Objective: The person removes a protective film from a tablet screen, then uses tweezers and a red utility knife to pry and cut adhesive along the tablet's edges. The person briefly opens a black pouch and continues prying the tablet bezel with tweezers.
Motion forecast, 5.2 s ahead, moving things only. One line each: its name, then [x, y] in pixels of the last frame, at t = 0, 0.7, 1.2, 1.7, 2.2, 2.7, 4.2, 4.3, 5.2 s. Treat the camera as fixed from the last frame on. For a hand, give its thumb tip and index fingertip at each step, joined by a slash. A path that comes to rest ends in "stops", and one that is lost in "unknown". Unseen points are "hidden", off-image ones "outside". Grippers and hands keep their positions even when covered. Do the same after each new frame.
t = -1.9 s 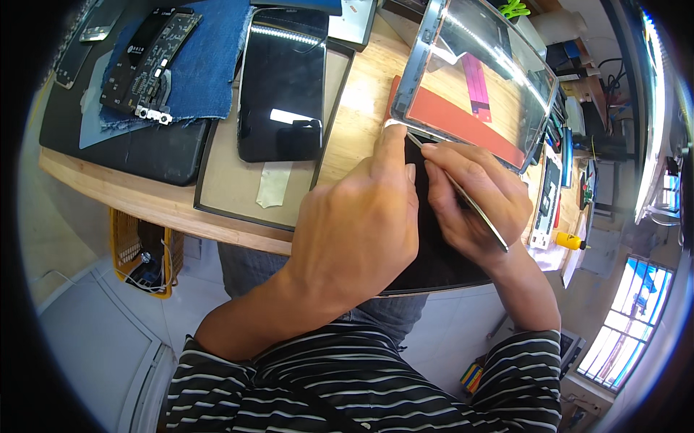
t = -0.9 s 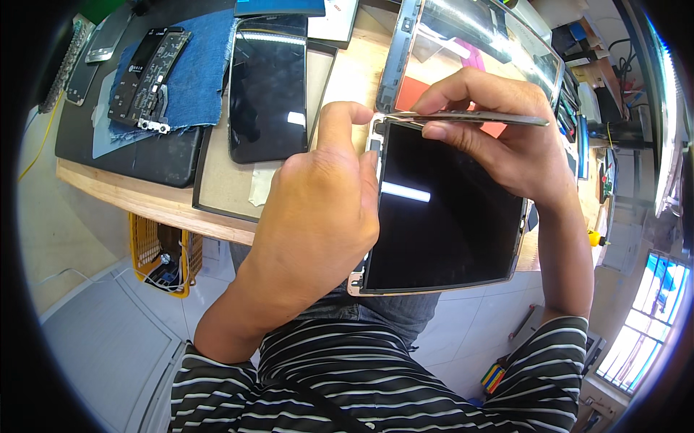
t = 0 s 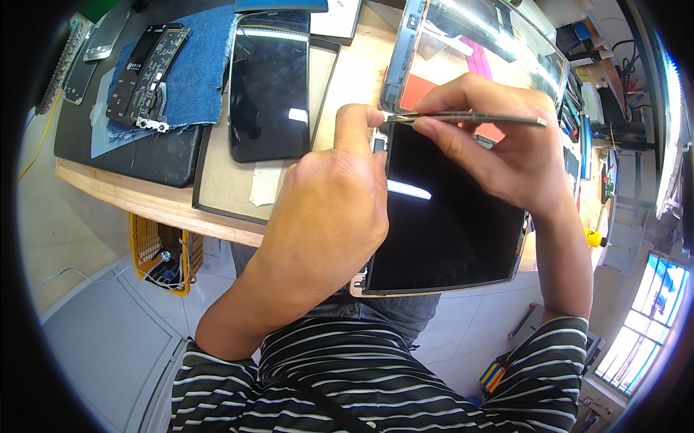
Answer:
metal tweezers: [468, 117] [476, 128] [518, 161] [591, 230] [565, 241] [563, 245] [563, 244] [563, 243] [546, 279]
left hand: [377, 154]/[377, 123] [378, 159]/[382, 124] [390, 131]/[382, 118] [364, 109]/[354, 111] [365, 114]/[351, 114] [359, 105]/[343, 112] [349, 122]/[354, 114] [347, 132]/[358, 118] [320, 195]/[338, 166]
right hand: [432, 126]/[432, 113] [437, 128]/[434, 117] [479, 155]/[482, 144] [582, 221]/[591, 208] [563, 238]/[566, 226] [563, 244]/[565, 231] [563, 242]/[564, 230] [563, 242]/[564, 230] [540, 279]/[551, 258]

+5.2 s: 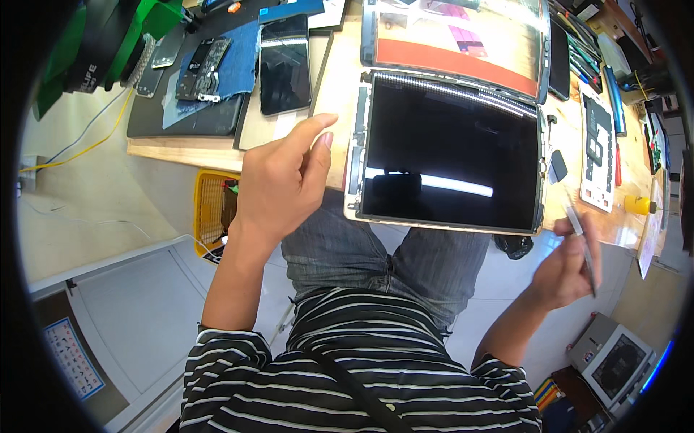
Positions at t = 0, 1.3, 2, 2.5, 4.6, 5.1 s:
metal tweezers: [581, 239] [385, 140] [422, 183] [432, 223] [582, 230] [573, 233]
left hand: [324, 138]/[335, 113] [367, 222]/[362, 190] [364, 224]/[361, 191] [366, 224]/[365, 193] [433, 303]/[449, 285] [453, 297]/[473, 282]
right hand: [573, 238]/[585, 213] [368, 165]/[377, 160] [399, 202]/[406, 175] [403, 233]/[411, 207] [580, 229]/[587, 225] [564, 234]/[575, 228]

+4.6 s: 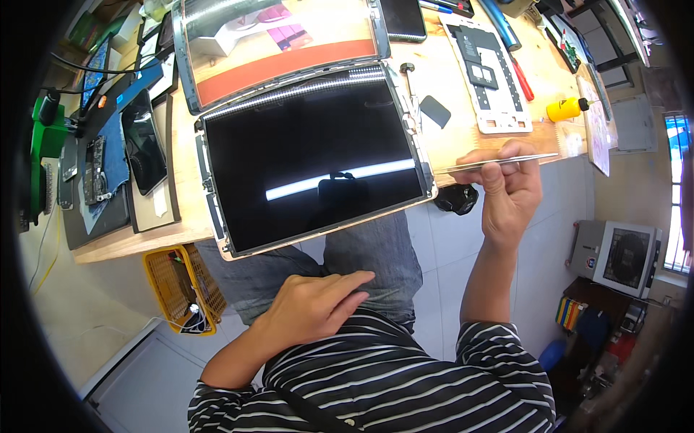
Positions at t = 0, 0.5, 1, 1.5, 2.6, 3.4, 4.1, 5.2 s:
metal tweezers: [497, 162] [486, 171] [484, 158] [484, 172] [486, 148] [483, 152] [478, 152] [479, 142]
left hand: [366, 298]/[374, 276] [382, 286]/[394, 265] [381, 284]/[392, 260] [388, 282]/[396, 262] [395, 273]/[397, 256] unknown
right hand: [493, 163]/[502, 155] [474, 177]/[487, 163] [481, 161]/[488, 149] [476, 177]/[489, 163] [478, 151]/[488, 139] [474, 154]/[483, 144] [467, 155]/[477, 143] [467, 140]/[477, 136]

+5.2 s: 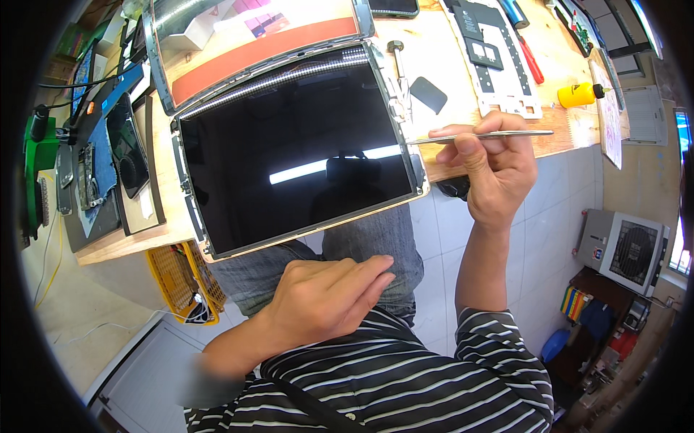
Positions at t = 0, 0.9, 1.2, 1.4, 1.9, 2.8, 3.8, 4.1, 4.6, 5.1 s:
metal tweezers: [480, 135] [558, 256] [555, 265] [527, 251] [282, 240] [204, 193] [204, 186] [209, 199] [255, 238] [262, 256]
left hand: [383, 278]/[384, 262] [478, 245]/[453, 261] [476, 198]/[492, 182] [422, 213]/[430, 181] [305, 271]/[285, 256] [255, 256]/[224, 239] stops
right hand: [467, 134]/[479, 128] [570, 258]/[572, 247] [555, 267]/[558, 253] [525, 259]/[521, 239] [268, 254]/[277, 215] [206, 220]/[205, 193] [208, 220]/[208, 191] [211, 219]/[206, 186] [248, 254]/[253, 225] [253, 269]/[252, 249]

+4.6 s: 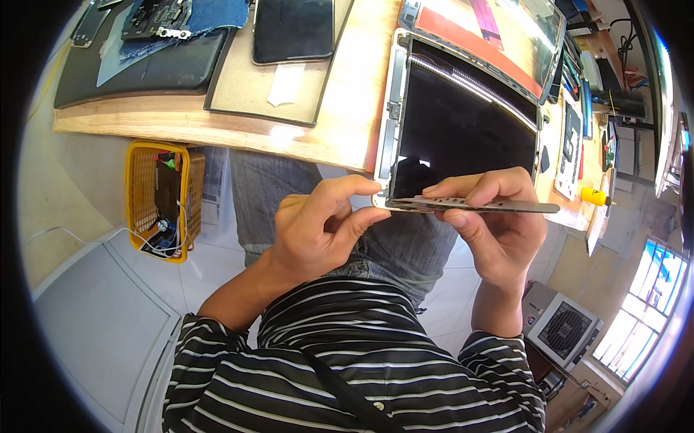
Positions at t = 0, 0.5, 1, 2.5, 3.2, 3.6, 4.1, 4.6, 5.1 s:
metal tweezers: [473, 205] [468, 223] [468, 230] [444, 135] [444, 134] [433, 128] [432, 125] [458, 134] [439, 131]
right hand: [447, 215]/[471, 192] [432, 231]/[455, 212] [431, 232]/[455, 222] [423, 156]/[433, 131] [425, 153]/[434, 129] [412, 153]/[420, 123] [416, 152]/[416, 125] [434, 165]/[447, 120] [423, 165]/[424, 130]

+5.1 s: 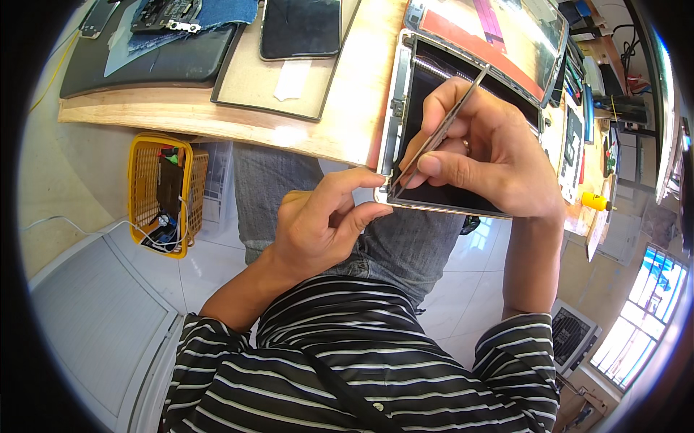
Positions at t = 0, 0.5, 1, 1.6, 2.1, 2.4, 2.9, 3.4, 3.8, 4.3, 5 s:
metal tweezers: [440, 130] [436, 130] [436, 127] [442, 127] [453, 133] [459, 138] [474, 156] [455, 143] [462, 139] [464, 140] [563, 174]
left hand: [384, 208]/[373, 175] [386, 209]/[376, 174] [385, 208]/[374, 173] [381, 209]/[383, 196] [365, 208]/[383, 196] [373, 206]/[380, 194] [377, 205]/[369, 182] [381, 204]/[366, 188] [380, 203]/[369, 189] [380, 204]/[378, 185] [366, 194]/[373, 176]
right hand: [424, 163]/[426, 128] [422, 161]/[422, 129] [418, 161]/[419, 129] [417, 160]/[426, 126] [427, 163]/[441, 130] [435, 163]/[449, 130] [455, 181]/[470, 139] [429, 172]/[435, 142] [435, 167]/[448, 137] [438, 164]/[450, 133] [553, 176]/[545, 178]

